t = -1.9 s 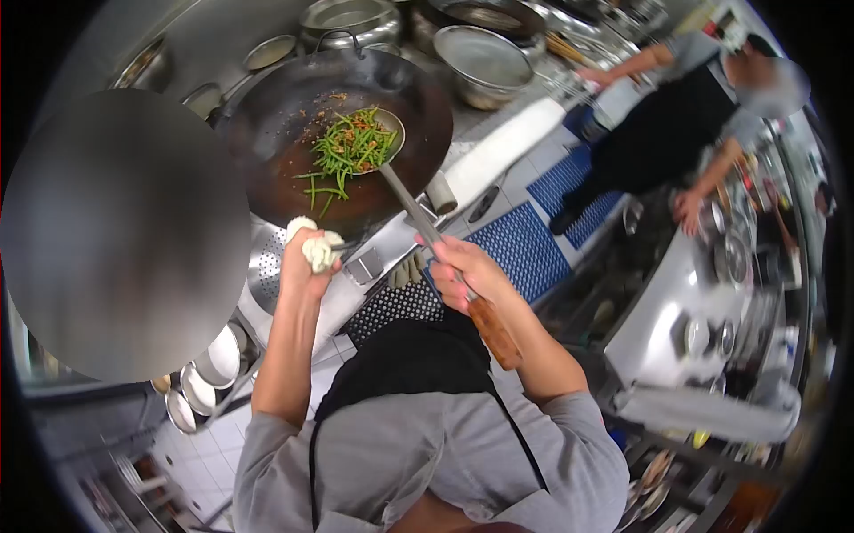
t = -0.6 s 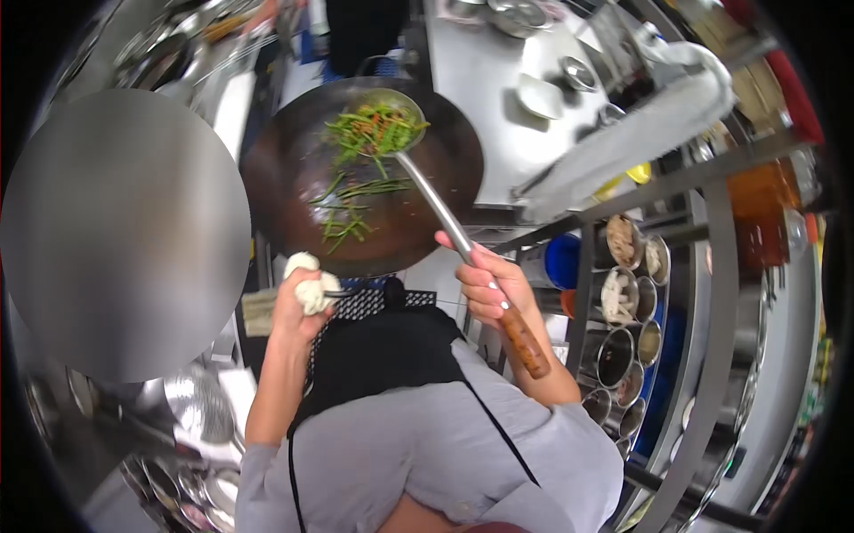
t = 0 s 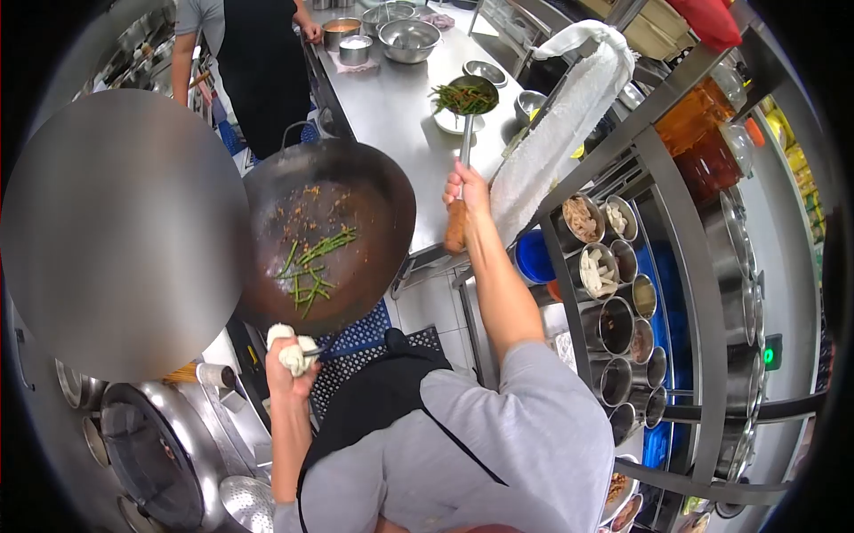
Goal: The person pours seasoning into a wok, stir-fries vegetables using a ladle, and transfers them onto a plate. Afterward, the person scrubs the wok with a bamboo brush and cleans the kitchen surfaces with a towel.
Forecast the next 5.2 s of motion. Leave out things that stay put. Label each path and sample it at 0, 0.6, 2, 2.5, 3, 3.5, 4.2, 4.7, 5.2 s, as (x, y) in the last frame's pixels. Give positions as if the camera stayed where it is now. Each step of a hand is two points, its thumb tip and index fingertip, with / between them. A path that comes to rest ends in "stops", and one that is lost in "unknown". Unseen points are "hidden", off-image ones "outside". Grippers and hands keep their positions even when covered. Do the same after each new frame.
large black wok: (320, 236) (304, 255) (290, 286) (288, 287) (283, 279) (266, 290) (265, 317) (281, 326) (281, 334)
steel ladle with wooden handle: (464, 153) (456, 163) (462, 193) (461, 193) (387, 261) (390, 304) (344, 314) (342, 322) (382, 309)
small cream cloth: (292, 352) (284, 366) (275, 388) (274, 384) (280, 377) (270, 384) (266, 396) (284, 406) (274, 409)
stir-fried green beans: (462, 99) (454, 117) (430, 141) stops
left hand: (289, 336)/(291, 337) (281, 353)/(283, 352) (271, 372)/(275, 374) (271, 368)/(274, 371) (273, 363)/(278, 362) (265, 369)/(269, 369) (257, 381)/(262, 382) (278, 388)/(281, 391) (262, 396)/(263, 394)
right hand: (457, 163)/(456, 165) (442, 184)/(443, 184) (464, 227)/(474, 205) (464, 227)/(474, 202) (420, 317)/(421, 289) (444, 341)/(437, 309) (399, 334)/(381, 310) (395, 331)/(376, 308) (443, 321)/(419, 303)

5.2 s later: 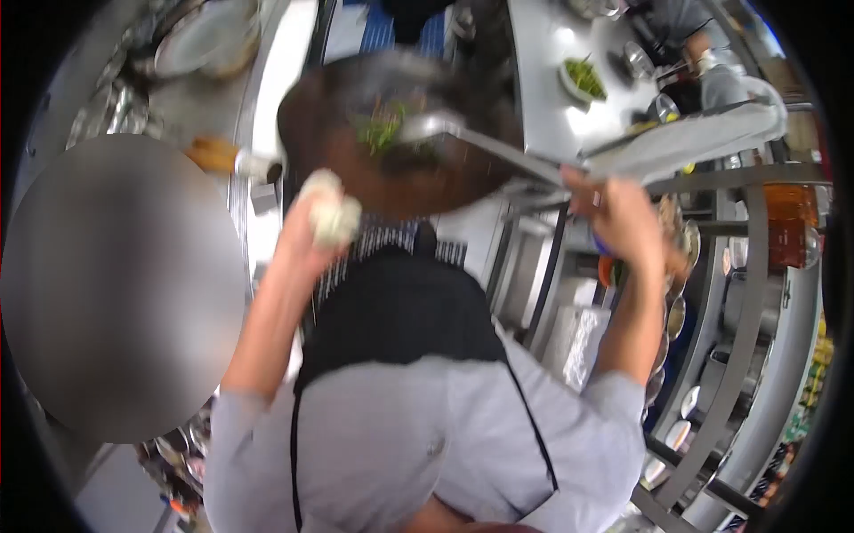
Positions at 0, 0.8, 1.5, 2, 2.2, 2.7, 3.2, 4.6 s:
large black wok: (398, 133) (376, 109) (398, 152) (383, 107) (379, 125) (182, 148) (124, 254) (116, 264)
steel ladle with wooden handle: (527, 163) (514, 150) (471, 171) (444, 144) (505, 140) (604, 124) (607, 130) (157, 186)
small cream cloth: (332, 213) (340, 240) (342, 211) (326, 185) (291, 202) (151, 308) (137, 353) (156, 290)
left hand: (327, 191)/(330, 190) (354, 234)/(347, 215) (349, 196)/(347, 201) (336, 168)/(333, 169) (296, 177)/(288, 173) (137, 288)/(145, 278) (122, 338)/(130, 334) (143, 287)/(145, 283)
right hand: (580, 204)/(566, 176) (521, 197)/(522, 166) (496, 197)/(483, 191) (464, 164)/(450, 157) (537, 182)/(514, 162) (590, 140)/(592, 136) (596, 154)/(612, 142) (219, 219)/(229, 218)

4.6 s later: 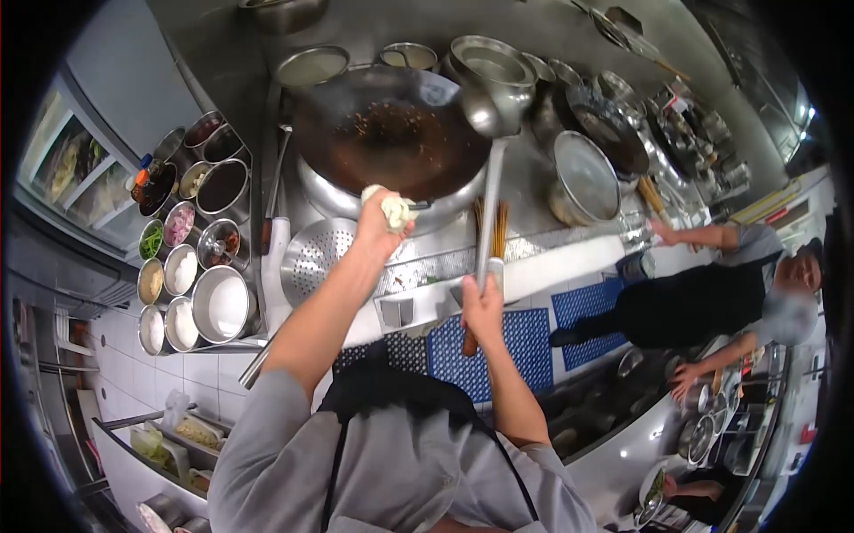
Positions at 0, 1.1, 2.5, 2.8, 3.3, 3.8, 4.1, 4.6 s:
steel ladle with wooden handle: (488, 207) (435, 60) (527, 72) (516, 92) (481, 153) (517, 76) (530, 75) (483, 159)
small cream cloth: (391, 208) (329, 431) (347, 426) (339, 387) (310, 409) (319, 430) (289, 382) (431, 154)
left hand: (393, 192)/(396, 194) (308, 424)/(315, 418) (354, 419)/(346, 419) (351, 390)/(342, 389) (322, 412)/(316, 412) (326, 424)/(322, 426) (285, 382)/(280, 367) (430, 140)/(454, 151)
right hand: (468, 278)/(466, 284) (431, 55)/(433, 57) (535, 64)/(528, 67) (545, 92)/(513, 92) (497, 184)/(492, 175) (516, 91)/(514, 91) (530, 67)/(533, 71) (483, 151)/(482, 161)

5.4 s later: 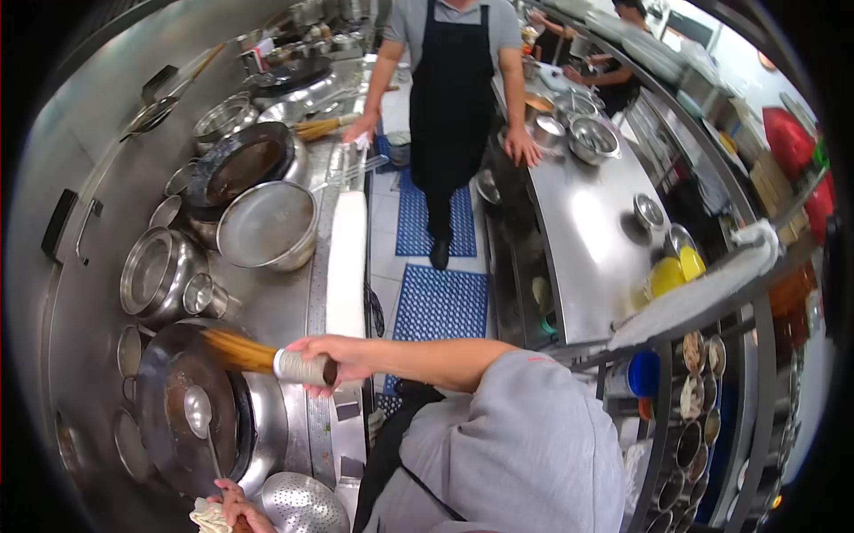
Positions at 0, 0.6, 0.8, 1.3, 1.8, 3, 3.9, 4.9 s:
steel ladle with wooden handle: (213, 456) (220, 471) (216, 474) (213, 495) (201, 501) (273, 351) (283, 356) (283, 356)
small cream cloth: (209, 516) (223, 522) (219, 519) (226, 524) outside (313, 369) (298, 532) outside
bamboo wok brush: (271, 360) (194, 419) (195, 403) (205, 415) (169, 376) (367, 330) (213, 422) (191, 430)
left hand: (207, 508)/(204, 489) (211, 527)/(218, 502) (200, 515)/(200, 495) outside/(218, 512) outside (327, 366)/(309, 365) (294, 527)/(285, 519) outside
right hand: (300, 363)/(287, 363) (208, 410)/(202, 405) (211, 401)/(207, 396) (215, 410)/(209, 407) (182, 385)/(179, 379) (409, 334)/(391, 340) (209, 420)/(195, 414) (200, 444)/(188, 433)

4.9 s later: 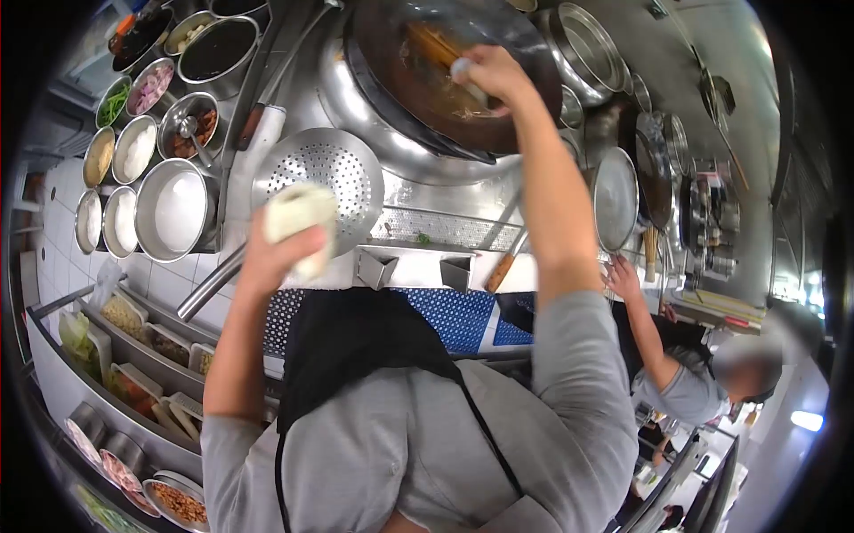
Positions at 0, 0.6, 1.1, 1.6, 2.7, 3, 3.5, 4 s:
large black wok: (451, 73) (449, 59) (451, 61) (454, 59) (454, 62) (455, 68) (478, 68) (506, 56)
small cream cloth: (300, 224) (493, 198) (488, 197) (481, 198) (434, 148) (363, 120) (364, 81) (401, 72)
bamboo wok brush: (447, 57) (492, 45) (473, 31) (462, 53) (462, 59) (500, 118) (453, 117) (473, 107)
left hand: (325, 236)/(320, 201) (485, 208)/(489, 175) (485, 209)/(487, 175) (483, 214)/(484, 179) (452, 130)/(456, 134) (414, 114)/(410, 120) (432, 90)/(421, 98) (480, 99)/(464, 93)
right hand: (459, 85)/(463, 64) (503, 74)/(507, 57) (491, 65)/(495, 43) (492, 91)/(488, 69) (494, 85)/(492, 62) (537, 190)/(541, 146) (477, 198)/(492, 154) (483, 210)/(508, 160)

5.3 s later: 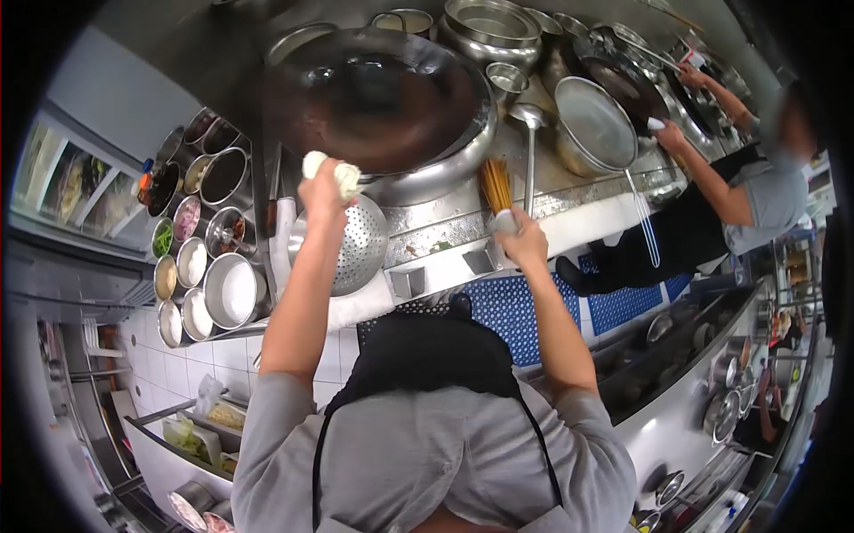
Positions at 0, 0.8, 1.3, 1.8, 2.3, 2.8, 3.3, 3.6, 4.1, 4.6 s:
large black wok: (374, 103) (402, 102) stops
small cream cloth: (336, 175) (400, 190) (444, 255) stops
bamboo wok brush: (499, 197) (503, 216) stops
left hand: (338, 159)/(341, 164) (402, 173)/(413, 178) (449, 279)/(449, 247) (471, 319)/(486, 292) (411, 373)/(411, 364) (421, 352)/(420, 349) (401, 386)/(401, 378) (377, 364)/(377, 356) (406, 373)/(407, 367) (381, 368)/(383, 363)
right hand: (499, 230)/(517, 209) (503, 407)/(522, 394) (589, 410)/(610, 401) (590, 425)/(612, 421) (507, 446)/(521, 444) (452, 486)/(455, 488) outside (538, 514)/(551, 505) unknown

